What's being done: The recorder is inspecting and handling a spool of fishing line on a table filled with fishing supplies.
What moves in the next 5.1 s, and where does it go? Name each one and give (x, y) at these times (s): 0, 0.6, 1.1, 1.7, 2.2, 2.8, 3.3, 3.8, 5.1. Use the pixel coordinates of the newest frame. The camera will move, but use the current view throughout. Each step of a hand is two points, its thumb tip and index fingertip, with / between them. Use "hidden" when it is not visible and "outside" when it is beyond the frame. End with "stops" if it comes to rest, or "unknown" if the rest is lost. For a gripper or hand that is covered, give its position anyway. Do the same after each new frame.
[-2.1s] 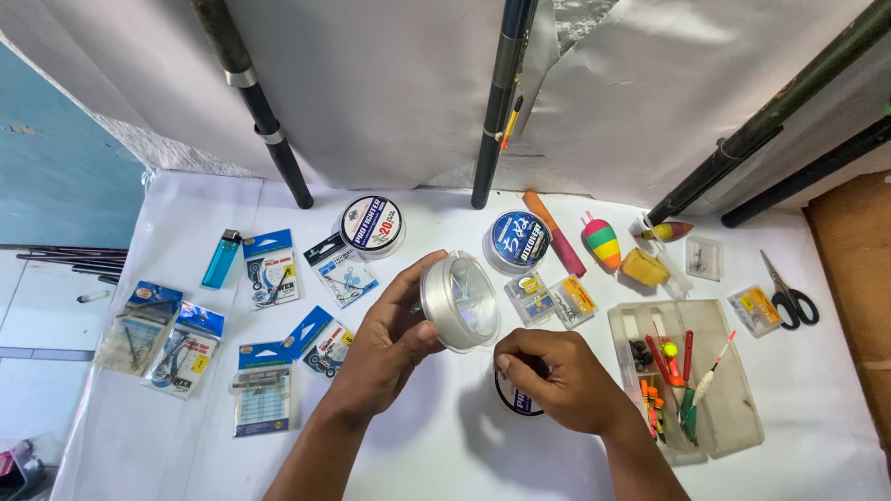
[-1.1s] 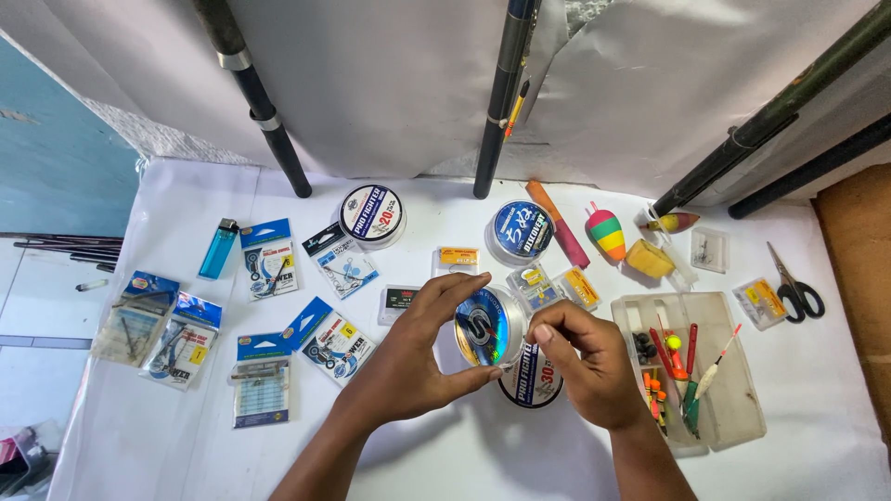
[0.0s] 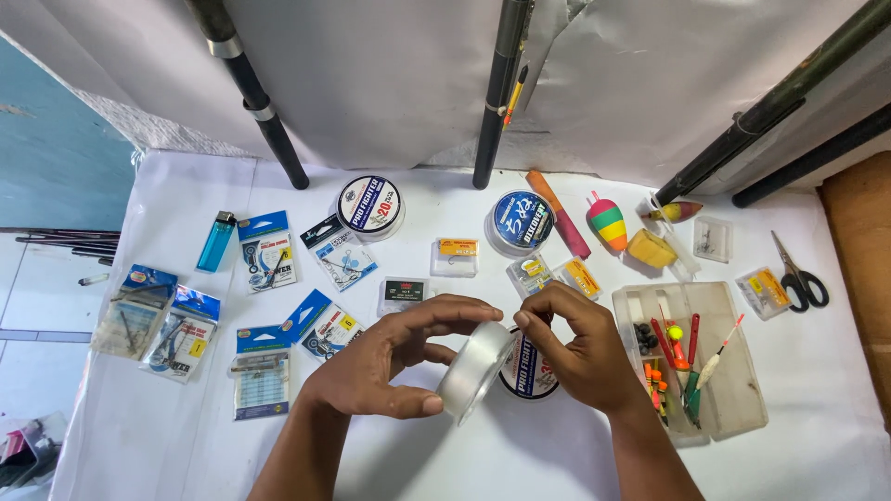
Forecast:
clear fishing line spool with blue holographic S label: (476, 370) (469, 321) (458, 291) (448, 283) (448, 280) (460, 375) (479, 370) (478, 312) (475, 366)
left hand: (439, 409)/(489, 316) (468, 377)/(494, 301) (471, 342)/(452, 254) (460, 335)/(451, 253) (457, 331)/(420, 240) (414, 422)/(478, 317) (437, 417)/(500, 333) (481, 355)/(466, 271) (459, 399)/(490, 317)
right hand: (520, 320)/(523, 327) (510, 320)/(507, 325) (498, 347)/(492, 344) (531, 352)/(519, 348) (499, 368)/(490, 368) (553, 312)/(538, 327) (575, 295)/(551, 294) (515, 361)/(498, 361) (544, 311)/(528, 330)

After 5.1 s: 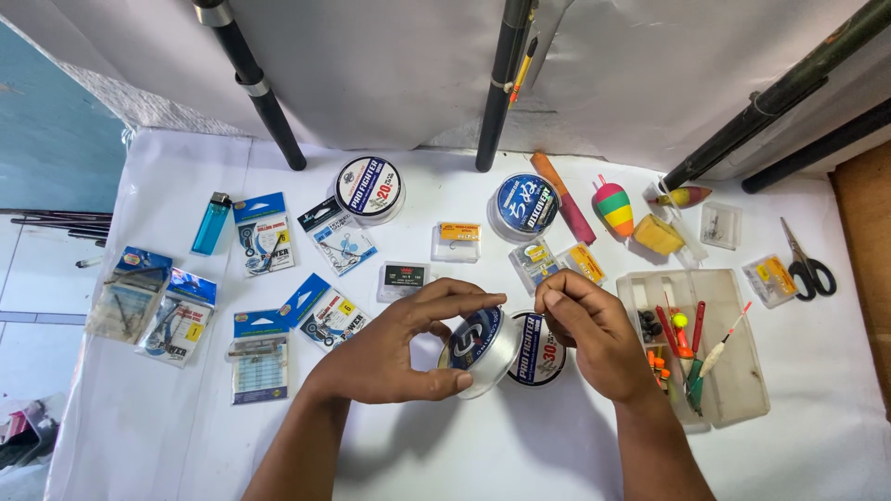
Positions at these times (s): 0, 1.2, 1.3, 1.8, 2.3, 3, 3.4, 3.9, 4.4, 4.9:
clear fishing line spool with blue holographic S label: (480, 351) (453, 271) (452, 277) (460, 322) (458, 341) (439, 318) (446, 302) (447, 264) (434, 270) (458, 336)
left hand: (464, 384)/(497, 300) (428, 274)/(439, 239) (418, 284)/(444, 242) (429, 335)/(477, 271) (452, 381)/(474, 306) (458, 359)/(446, 269) (466, 332)/(460, 253) (462, 312)/(439, 237) (420, 323)/(408, 217) (421, 365)/(476, 280)
right hand: (552, 295)/(534, 314) (495, 351)/(488, 352) (498, 336)/(491, 338) (502, 300)/(492, 303) (497, 294)/(490, 296) (491, 290)/(483, 276) (536, 300)/(525, 280) (526, 344)/(499, 335) (491, 351)/(474, 361) (496, 312)/(489, 301)

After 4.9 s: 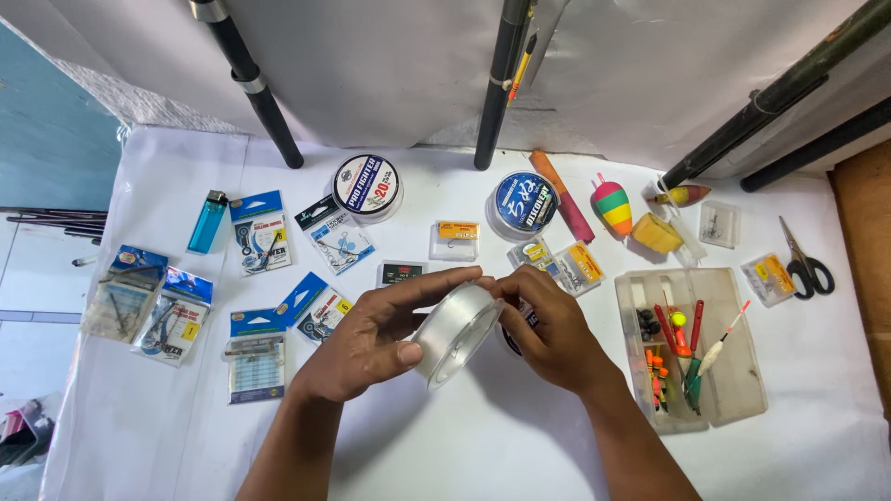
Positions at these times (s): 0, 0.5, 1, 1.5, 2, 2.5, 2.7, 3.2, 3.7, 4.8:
clear fishing line spool with blue holographic S label: (457, 333) (454, 330) (439, 313) (415, 280) (309, 235) (320, 268) (346, 289) (445, 346) (457, 334) (467, 367)
Pro Fighter 30 fishing line spool: (525, 330) (525, 330) (525, 330) (500, 325) (530, 280) (508, 349) (511, 350) (522, 352) stops
left hand: (420, 361)/(474, 277) (456, 376)/(478, 296) (460, 352)/(465, 266) (446, 304)/(419, 226) (291, 246)/(275, 190) (253, 272)/(306, 190) (282, 276)/(359, 207) (422, 340)/(477, 265) (457, 379)/(474, 266) (441, 398)/(496, 318)
right hand: (494, 310)/(487, 299) (494, 291)/(491, 296) (498, 329)/(490, 272) (508, 377)/(503, 265) (505, 334)/(545, 237) (502, 399)/(488, 314) (507, 401)/(491, 318) (528, 314)/(549, 258) (555, 320)/(542, 339) (546, 295)/(533, 317)

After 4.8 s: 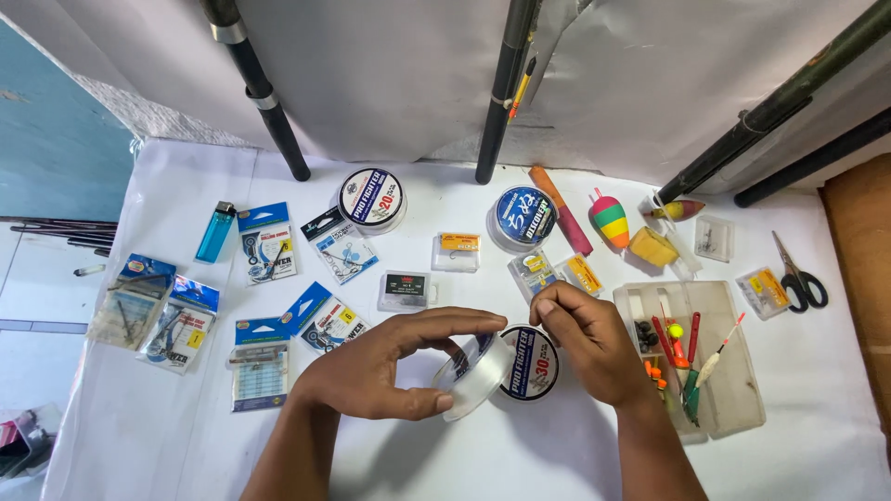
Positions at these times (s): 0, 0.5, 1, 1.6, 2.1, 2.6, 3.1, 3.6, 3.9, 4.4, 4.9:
clear fishing line spool with blue holographic S label: (469, 376) (462, 307) (452, 279) (462, 376) (470, 299) (461, 296) (484, 333) (493, 339) (487, 310) (497, 375) (466, 285)
left hand: (444, 406)/(497, 328) (477, 359)/(471, 272) (436, 318)/(430, 231) (431, 419)/(486, 335) (474, 348)/(463, 262) (430, 321)/(450, 242) (489, 376)/(504, 298) (485, 389)/(509, 311) (494, 363)/(485, 266) (465, 414)/(507, 325) (466, 330)/(446, 239)
right hand: (545, 306)/(532, 328) (522, 341)/(506, 352) (498, 349)/(483, 364) (550, 291)/(539, 307) (511, 370)/(503, 386) (508, 349)/(500, 357) (551, 318)/(539, 331) (612, 318)/(586, 326) (560, 367)/(542, 372) (554, 298)/(552, 298) (504, 360)/(500, 380)

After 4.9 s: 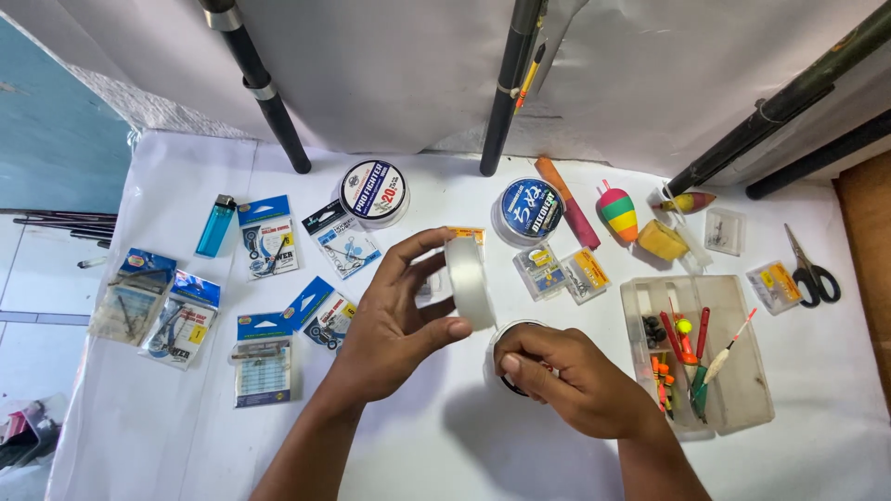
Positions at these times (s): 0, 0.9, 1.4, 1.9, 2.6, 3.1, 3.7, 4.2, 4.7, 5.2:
clear fishing line spool with blue holographic S label: (469, 284) (492, 309) (485, 316) (483, 348) (483, 304) (481, 291) (469, 338) (484, 293) (481, 321) (477, 367)
left hand: (469, 332)/(449, 236) (484, 358)/(474, 254) (500, 365)/(492, 276) (446, 372)/(490, 284) (498, 353)/(483, 263) (482, 341)/(467, 249) (424, 367)/(476, 276) (483, 355)/(487, 275) (452, 380)/(464, 258) (442, 407)/(511, 340)
right hand: (508, 361)/(504, 381) (522, 355)/(507, 359) (541, 338)/(528, 352) (541, 318)/(533, 330) (544, 339)/(530, 351) (512, 374)/(502, 382) (542, 319)/(533, 329) (533, 350)/(517, 361) (523, 343)/(517, 355) (508, 318)/(505, 324)

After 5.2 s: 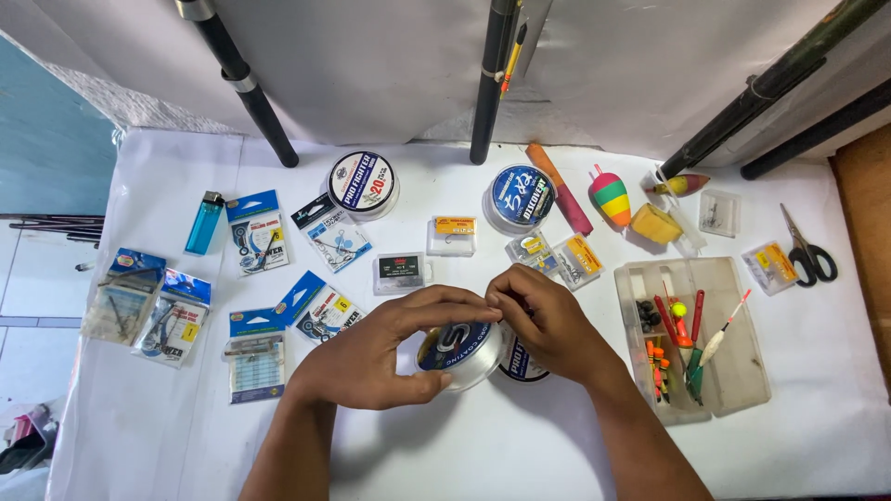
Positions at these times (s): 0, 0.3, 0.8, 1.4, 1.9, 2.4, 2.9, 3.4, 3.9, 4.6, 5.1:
clear fishing line spool with blue holographic S label: (461, 349) (454, 331) (425, 288) (320, 229) (228, 230) (270, 237) (419, 322) (471, 354) (483, 336) (461, 266) (447, 289)
Pro Fighter 30 fishing line spool: (522, 349) (522, 349) (523, 341) (537, 282) (551, 291) (534, 366) stops
left hand: (426, 390)/(495, 322) (448, 387)/(488, 287) (442, 332)/(432, 243) (352, 250)/(267, 191) (221, 261)/(169, 211) (223, 271)/(226, 203) (394, 345)/(436, 250) (445, 389)/(487, 298) (475, 391)/(500, 294) (462, 313)/(438, 224) (388, 288)/(437, 254)
right hand: (494, 300)/(492, 307) (488, 292)/(478, 294) (505, 388)/(492, 283) (526, 341)/(563, 234) (536, 324)/(547, 250) (528, 417)/(496, 328) (537, 295)/(584, 223) (519, 320)/(507, 324) (589, 289)/(561, 296) (514, 360)/(502, 360) (540, 288)/(526, 286)

